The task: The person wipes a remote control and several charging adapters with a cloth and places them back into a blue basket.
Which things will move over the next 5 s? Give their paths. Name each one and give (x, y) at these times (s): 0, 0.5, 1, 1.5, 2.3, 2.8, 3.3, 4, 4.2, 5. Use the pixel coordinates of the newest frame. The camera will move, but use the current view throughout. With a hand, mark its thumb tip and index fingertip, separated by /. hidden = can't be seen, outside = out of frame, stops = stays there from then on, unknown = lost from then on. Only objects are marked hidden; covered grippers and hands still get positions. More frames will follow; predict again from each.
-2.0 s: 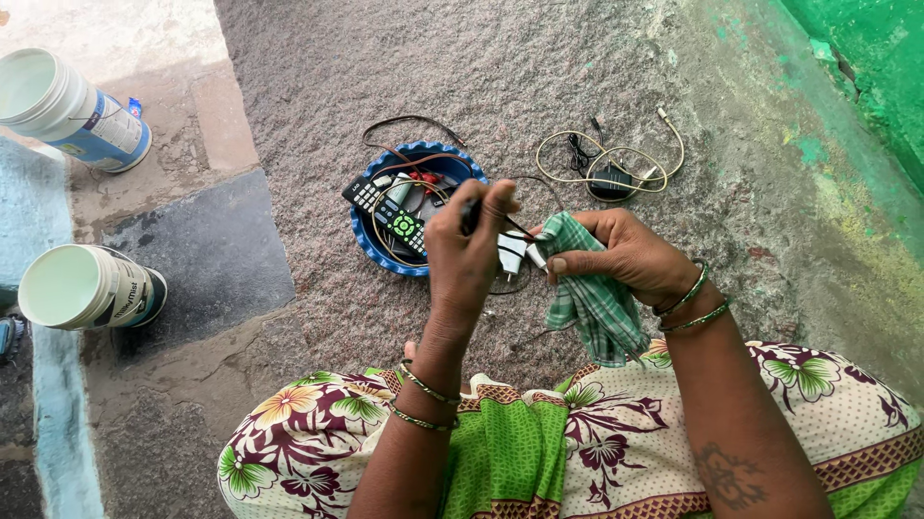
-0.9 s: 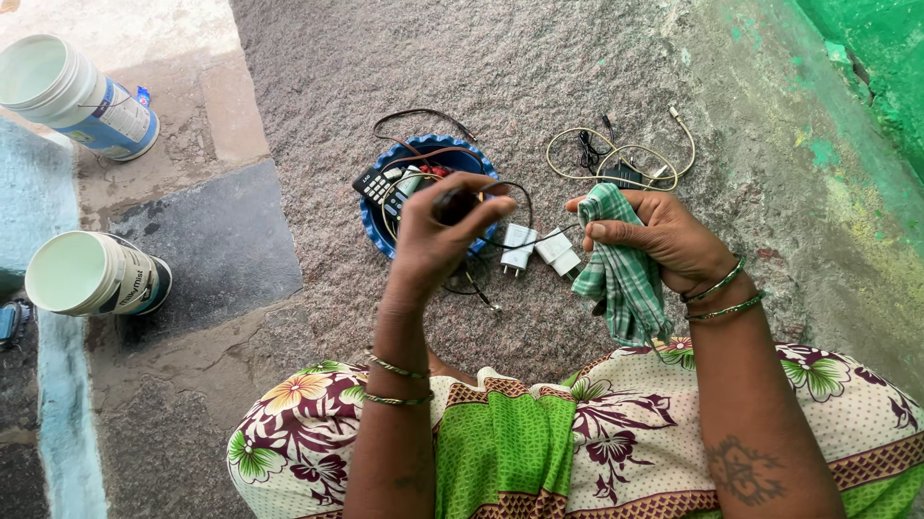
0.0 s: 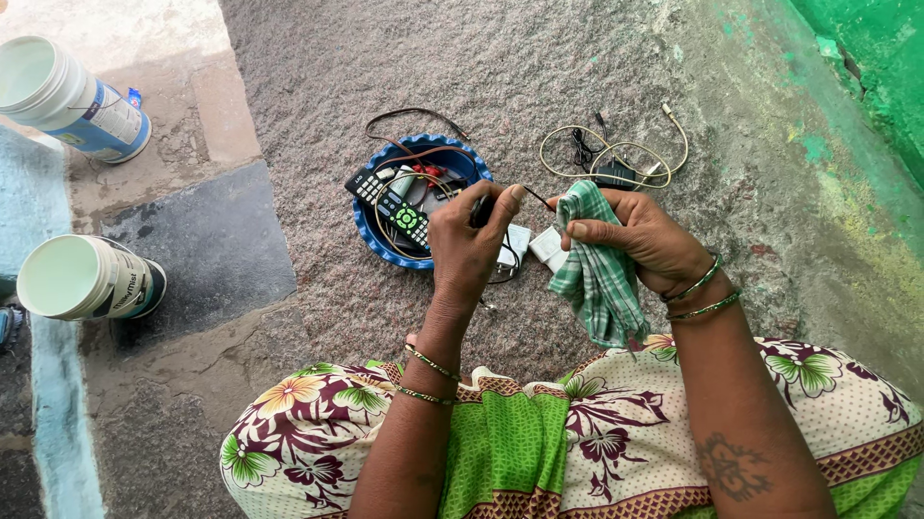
green checkered cloth: (598, 270) (602, 241) (598, 232) (588, 216) (629, 210) (636, 217) (586, 248) (575, 257) stops
black charger with attached cable: (481, 212) (436, 201) (456, 205) (516, 232) (570, 264) (566, 281) (507, 224) (501, 223) (485, 214) (384, 196)
left hand: (522, 192)/(513, 202) (474, 171)/(483, 178) (485, 180)/(487, 164) (554, 222)/(545, 219) (592, 265)/(584, 247) (590, 287)/(589, 271) (546, 210)/(542, 190) (538, 202)/(538, 188) (516, 189)/(519, 176) (360, 174)/(374, 168)
right hand: (578, 228)/(556, 206) (611, 179)/(585, 175) (640, 195)/(630, 198) (639, 172)/(610, 168) (659, 161)/(625, 150) (646, 167)/(616, 163) (571, 218)/(556, 202) (555, 230)/(544, 204) (553, 238)/(543, 217) (558, 241)/(545, 224)

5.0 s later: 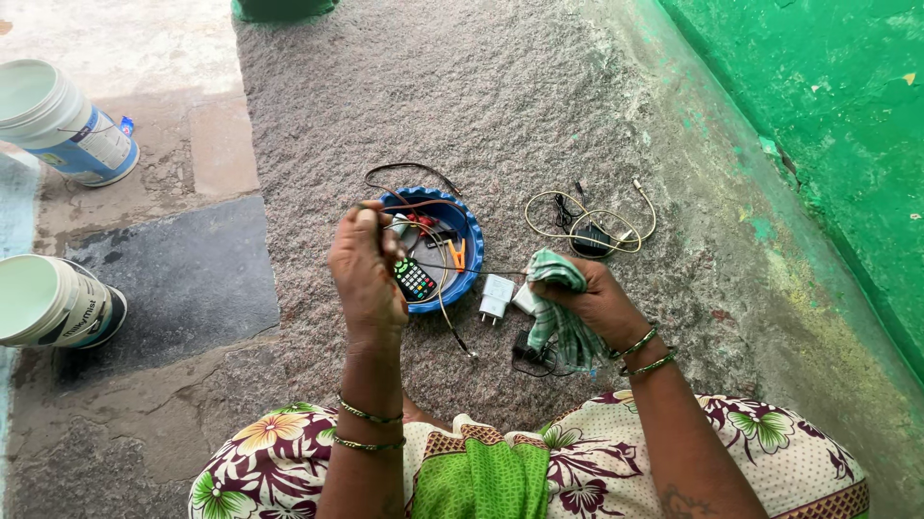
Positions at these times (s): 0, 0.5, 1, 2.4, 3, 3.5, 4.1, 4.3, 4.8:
green checkered cloth: (559, 310) (584, 284) (575, 290) (534, 360) (565, 313) (564, 310) (568, 305) (568, 306) (539, 326)
black charger with attached cable: (384, 238) (501, 301) (495, 259) (409, 244) (477, 278) (489, 293) (487, 271) (459, 248) (373, 247)
left hand: (365, 216)/(378, 212) (519, 289)/(535, 284) (509, 251)/(523, 259) (381, 215)/(396, 215) (503, 279)/(495, 272) (524, 278)/(527, 305) (513, 261)/(524, 283) (483, 238)/(496, 254) (369, 223)/(388, 223)
right hand: (540, 292)/(529, 275) (573, 253)/(566, 242) (560, 258)/(553, 249) (508, 354)/(488, 332) (541, 295)/(529, 278) (542, 289)/(532, 274) (549, 279)/(541, 269) (548, 280)/(542, 274) (514, 307)/(503, 291)

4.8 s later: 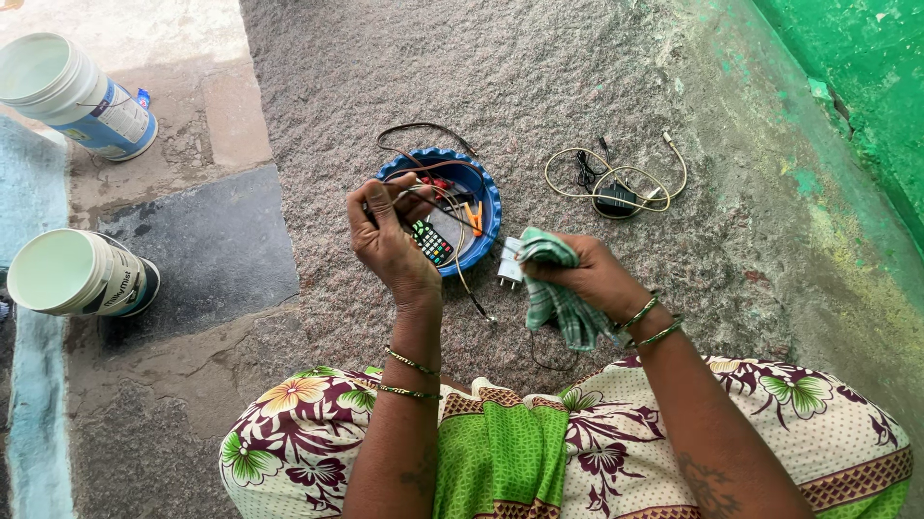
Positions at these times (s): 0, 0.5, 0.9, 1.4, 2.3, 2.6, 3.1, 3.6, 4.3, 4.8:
green checkered cloth: (559, 291) (531, 316) (560, 291) (567, 278) (543, 298) (528, 313) (541, 308) (545, 261) (525, 305) (536, 317)
black charger with attached cable: (383, 212) (388, 220) (456, 225) (505, 255) (410, 219) (423, 227) (381, 220) (471, 230) (452, 225) (376, 222)
left hand: (378, 186)/(398, 187) (346, 199)/(370, 199) (470, 200)/(470, 217) (531, 240)/(536, 260) (411, 193)/(427, 192) (380, 194)/(403, 196) (329, 188)/(357, 189) (444, 185)/(472, 199) (425, 189)/(448, 200) (332, 189)/(363, 197)
right hand: (532, 272)/(521, 256) (500, 305)/(493, 284) (531, 274)/(523, 249) (544, 257)/(538, 238) (513, 277)/(503, 258) (497, 298)/(487, 278) (513, 297)/(506, 280) (566, 224)/(541, 225) (502, 289)/(493, 288) (510, 314)/(490, 295)

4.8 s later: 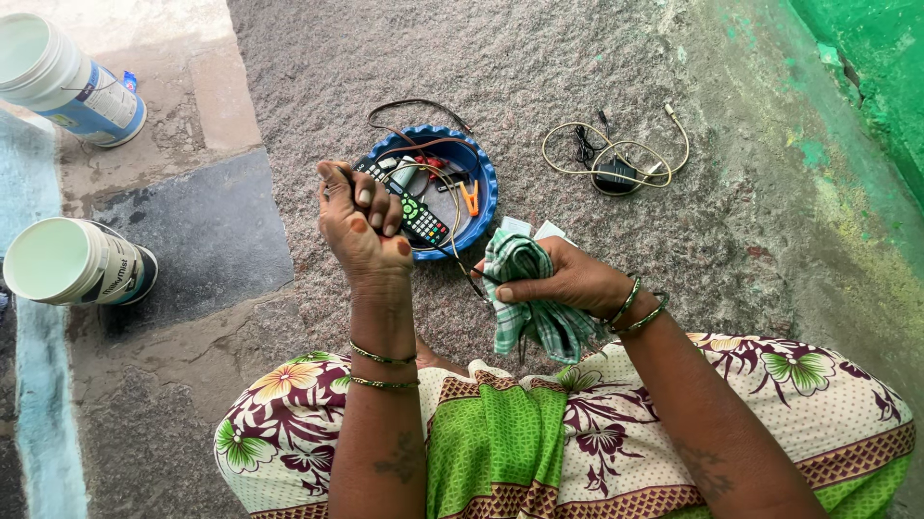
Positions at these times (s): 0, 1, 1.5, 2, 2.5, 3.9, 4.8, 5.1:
green checkered cloth: (531, 297) (574, 234) (554, 243) (551, 251) (538, 256) (614, 205) (559, 244) (582, 211)
black charger with attached cable: (364, 202) (496, 216) (501, 220) (516, 217) (513, 218) (563, 282) (515, 256) (477, 241)
left hand: (315, 168)/(349, 175) (534, 211)/(525, 222) (534, 215)/(522, 218) (542, 215)/(533, 193) (542, 210)/(538, 196) (598, 314)/(630, 234) (529, 285)/(556, 245) (495, 259)/(499, 252)
right hand: (504, 294)/(485, 275) (577, 197)/(557, 189) (598, 182)/(539, 175) (609, 187)/(543, 187) (590, 217)/(564, 172) (701, 177)/(678, 179) (599, 221)/(568, 220) (638, 185)/(603, 179)

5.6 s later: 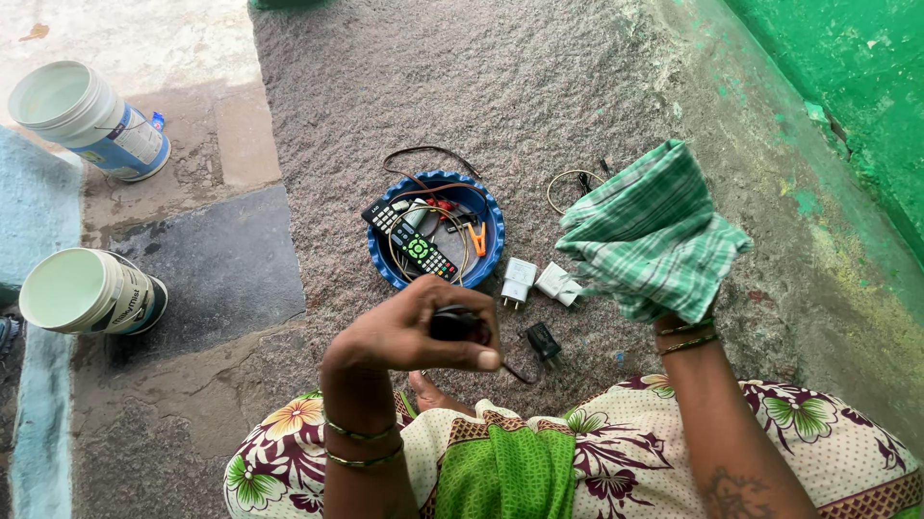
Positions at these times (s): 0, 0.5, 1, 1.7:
green checkered cloth: (653, 238) (583, 278) (545, 314) (519, 333)
black charger with attached cable: (456, 324) (523, 271) (520, 258) (416, 228)
left hand: (489, 366)/(480, 362) (553, 273)/(530, 280) (541, 253)/(523, 258) (446, 208)/(445, 216)
right hand: (706, 219)/(656, 202) (638, 242)/(581, 234) (562, 261)/(528, 256) (510, 302)/(502, 301)

